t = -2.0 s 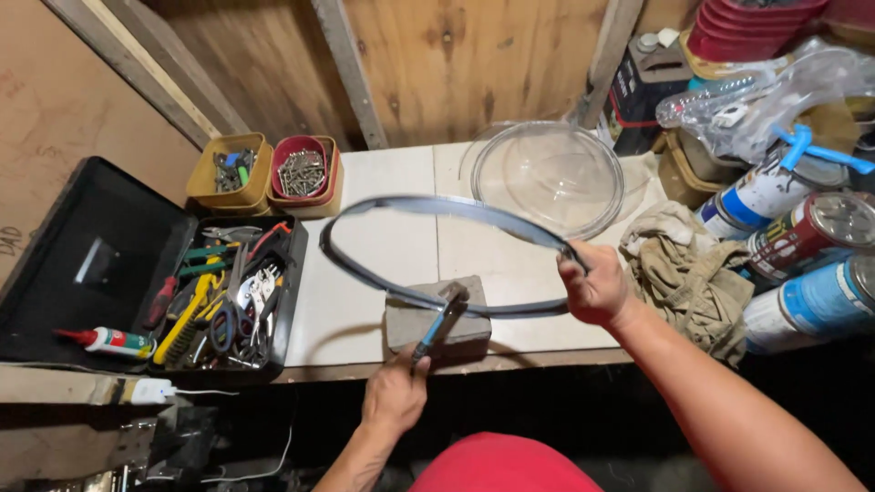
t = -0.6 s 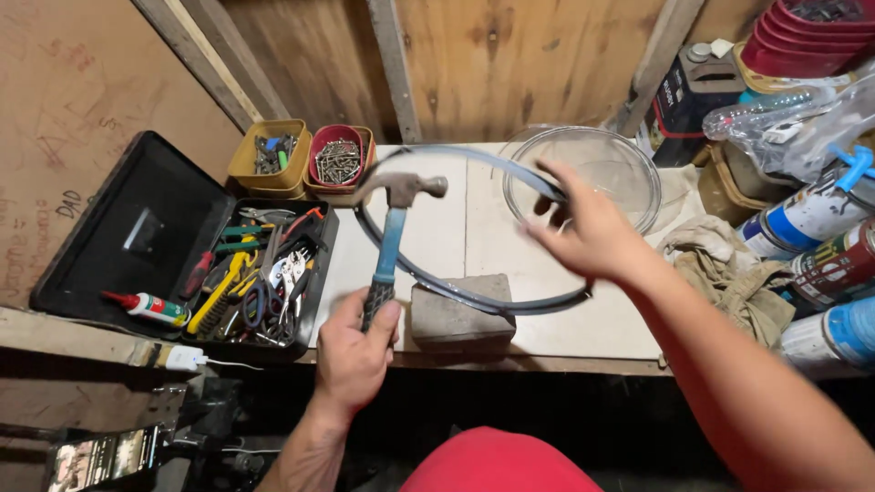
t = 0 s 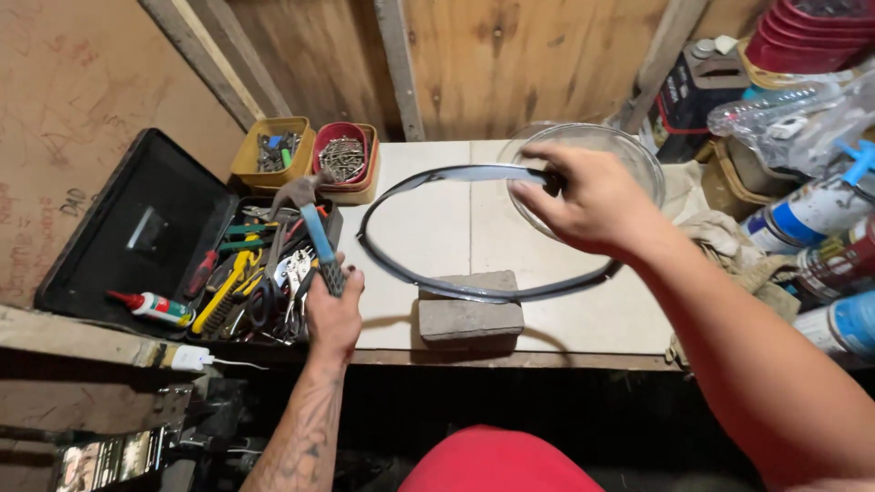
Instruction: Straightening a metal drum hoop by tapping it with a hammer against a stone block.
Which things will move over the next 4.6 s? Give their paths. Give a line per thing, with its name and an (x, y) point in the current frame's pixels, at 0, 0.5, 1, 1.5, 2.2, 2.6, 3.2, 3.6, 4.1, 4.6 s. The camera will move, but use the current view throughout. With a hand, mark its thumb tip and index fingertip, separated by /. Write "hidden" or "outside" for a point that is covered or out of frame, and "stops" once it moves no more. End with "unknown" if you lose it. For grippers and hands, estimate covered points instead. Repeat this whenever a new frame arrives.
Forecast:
metal drum hoop: (492, 232) (450, 237) (464, 249) (470, 250) (467, 256) (458, 263) (467, 250) (490, 246) (494, 249) (506, 248)
blue-handled claw hammer: (319, 236) (276, 212) (276, 267) (397, 333) (419, 319) (407, 316) (439, 328) (438, 314) (443, 298) (456, 317)
left hand: (359, 274)/(344, 261) (328, 260)/(315, 259) (322, 312)/(308, 305) (391, 377)/(380, 360) (410, 360)/(395, 337) (404, 357)/(389, 333) (425, 363)/(420, 336) (431, 354)/(423, 329) (439, 339)/(429, 310) (452, 360)/(439, 330)
right hand: (520, 186)/(520, 149) (532, 196)/(530, 189) (575, 236)/(570, 249) (580, 256)/(588, 276) (567, 275)/(580, 286) (552, 285)/(569, 294) (562, 262)/(573, 272) (598, 261)/(601, 279) (598, 265)/(609, 283) (610, 265)/(619, 291)

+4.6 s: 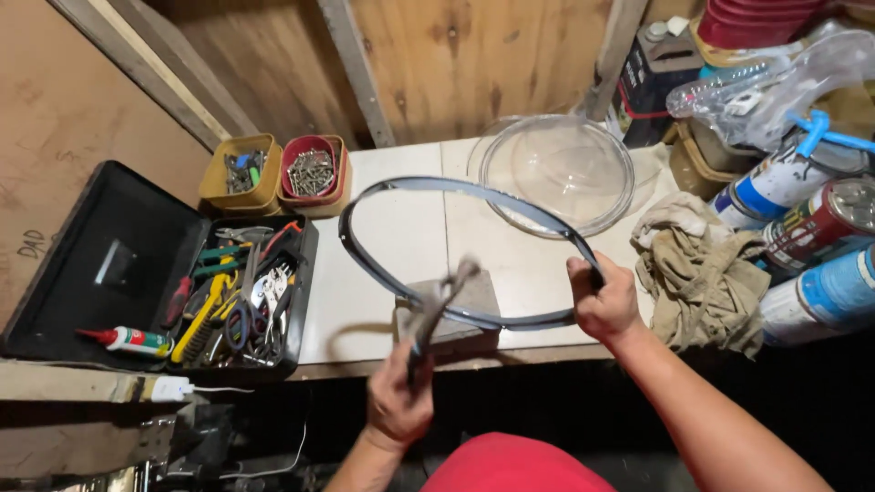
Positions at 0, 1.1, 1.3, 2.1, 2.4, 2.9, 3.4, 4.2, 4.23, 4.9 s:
metal drum hoop: (472, 253) (459, 275) (459, 271) (398, 262) (395, 251) (391, 266) (396, 255) (415, 256) (417, 253) (430, 251)
blue-handled claw hammer: (428, 325) (317, 339) (275, 284) (249, 207) (194, 240) (272, 308) (378, 319) (401, 317) (395, 308) (390, 305)
left hand: (427, 369)/(411, 341) (366, 360)/(346, 379) (354, 310)/(312, 294) (274, 244)/(263, 246) (283, 258)/(243, 276) (290, 353)/(264, 335) (374, 357)/(371, 348) (395, 355)/(384, 338) (390, 353)/(378, 334) (392, 352)/(380, 331)
right hand: (575, 261)/(586, 286) (558, 297)/(578, 311) (560, 287)/(579, 306) (479, 254)/(489, 244) (481, 234)/(498, 250) (476, 255)/(495, 260) (476, 237)/(496, 248) (506, 248)/(515, 256) (508, 247)/(519, 256) (531, 249)/(531, 257)

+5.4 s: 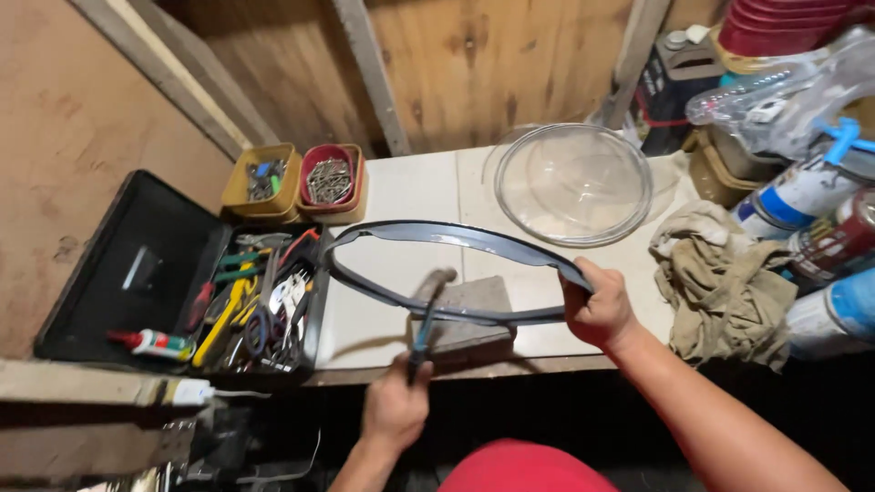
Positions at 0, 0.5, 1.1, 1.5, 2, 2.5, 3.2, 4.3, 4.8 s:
metal drum hoop: (458, 272) (460, 263) (465, 279) (459, 274) (410, 272) (428, 259) (445, 254) (456, 268) (456, 277)
blue-handled claw hammer: (425, 325) (442, 350) (298, 313) (263, 242) (263, 235) (225, 254) (422, 331) (403, 362) (373, 370)
left hand: (426, 366)/(416, 359) (442, 385)/(436, 393) (364, 336)/(337, 335) (330, 276)/(313, 285) (290, 261)/(256, 254) (261, 322)/(263, 316) (420, 357)/(411, 360) (410, 375)/(409, 378) (395, 394)/(391, 351)
right hand: (565, 274)/(578, 293) (560, 274)/(566, 288) (564, 293)/(582, 307) (559, 285)/(563, 280) (499, 254)/(512, 260) (516, 243)/(538, 259) (543, 250)/(565, 269) (561, 275)/(572, 288) (563, 279)/(579, 300)

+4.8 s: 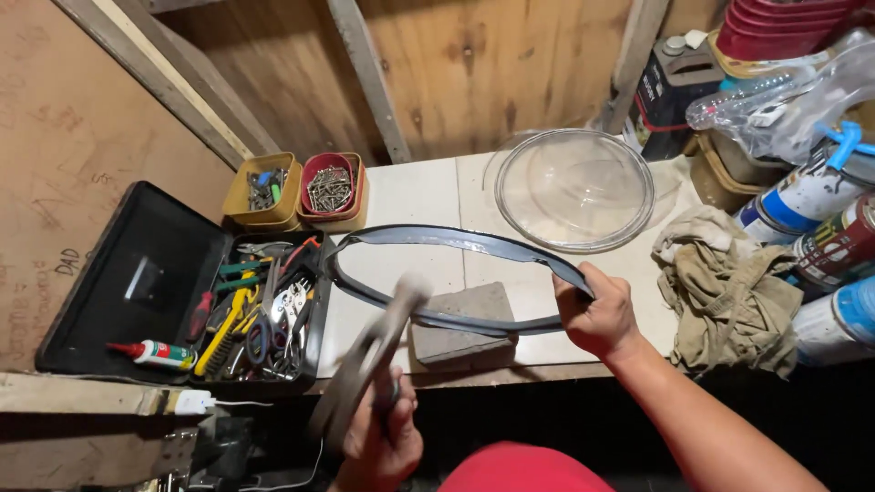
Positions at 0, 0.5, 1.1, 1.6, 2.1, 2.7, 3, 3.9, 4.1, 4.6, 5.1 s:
metal drum hoop: (459, 279) (457, 283) (459, 293) (447, 301) (433, 342) (435, 283) (435, 275) (429, 256) (436, 254) (464, 247) (428, 264)
blue-handled claw hammer: (376, 372) (429, 346) (412, 379) (377, 354) stops
left hand: (398, 396)/(394, 353) (432, 386)/(420, 372) (415, 410)/(409, 406) (380, 386)/(366, 376) (302, 319)/(340, 321) (352, 351)/(352, 325) (346, 338)/(337, 309) (325, 328)/(321, 304) (332, 326)/(314, 292) (345, 327)/(329, 288) (315, 329)/(314, 306)
right hand: (567, 281)/(584, 302) (568, 278)/(584, 302) (571, 294)/(584, 315) (541, 314)/(559, 326) (520, 334)/(550, 345) (549, 305)/(552, 280) (549, 305)/(552, 284) (551, 301)/(554, 270) (556, 302)/(561, 268) (573, 296)/(575, 275) (556, 316)/(562, 279)

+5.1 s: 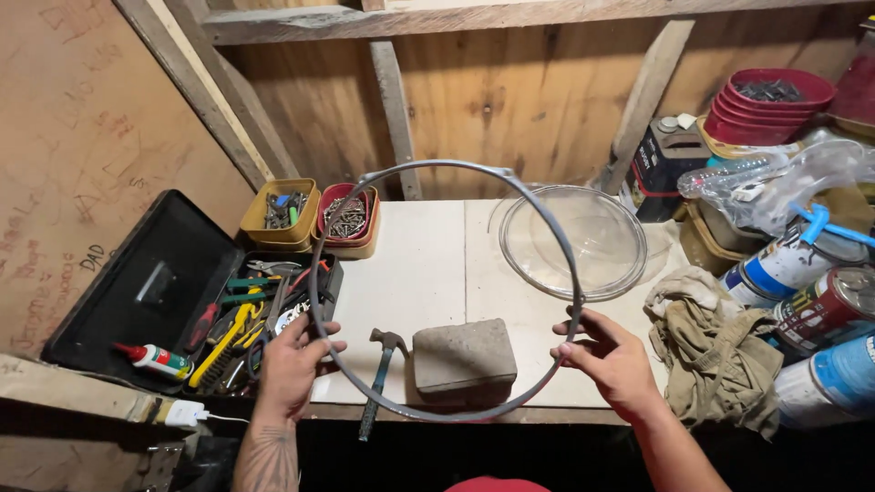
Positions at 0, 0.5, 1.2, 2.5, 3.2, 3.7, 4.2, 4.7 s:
metal drum hoop: (446, 290) (433, 305) (426, 324) (470, 279) (471, 278) (466, 291) (461, 299) (452, 312)
blue-handled claw hammer: (380, 374) (380, 374) (380, 374) (378, 378) (382, 317) (379, 318) (415, 345) (416, 380)
left hand: (331, 342)/(331, 320) (307, 347)/(310, 326) (314, 311)/(320, 291) (375, 410)/(362, 397) (400, 363)/(395, 354) (385, 377)/(372, 351) (406, 396)/(395, 374) (412, 411)/(402, 405)
right hand: (563, 349)/(569, 316) (564, 346)/(565, 311) (556, 334)/(539, 339) (532, 239)/(549, 271) (516, 235)/(542, 265) (519, 267)/(546, 286) (520, 283)/(548, 300) (516, 304)/(542, 311)

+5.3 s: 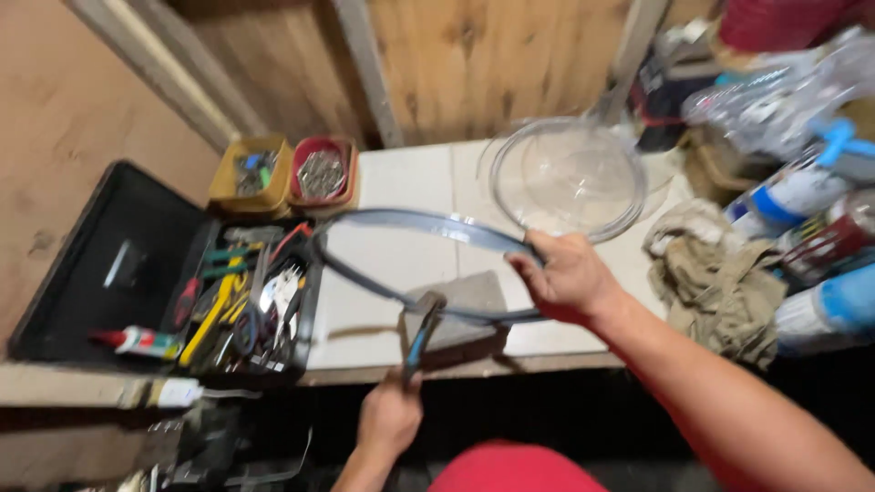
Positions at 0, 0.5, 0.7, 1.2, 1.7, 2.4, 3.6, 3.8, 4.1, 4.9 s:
metal drum hoop: (440, 265) (448, 265) (452, 261) (451, 256) (445, 261) (424, 254) (425, 248) (429, 249) (430, 257) (470, 244)
blue-handled claw hammer: (420, 339) (449, 340) (427, 330) (443, 342) (255, 385) (222, 421) (376, 324) (299, 346) (412, 335) (414, 346)
left hand: (421, 371)/(413, 370) (432, 381)/(432, 373) (421, 375)/(410, 362) (444, 384)/(440, 381) (326, 383)/(329, 377) (300, 392)/(313, 378) (384, 361)/(376, 355) (357, 357)/(352, 346) (415, 363)/(406, 362) (414, 383)/(407, 377)
right hand: (516, 253)/(543, 262) (520, 258)/(552, 268) (523, 262)/(550, 271) (522, 261)/(552, 269) (509, 256)/(542, 266) (450, 232)/(499, 245) (459, 228)/(502, 243) (464, 232)/(506, 246) (484, 244)/(510, 253) (550, 253)/(567, 268)

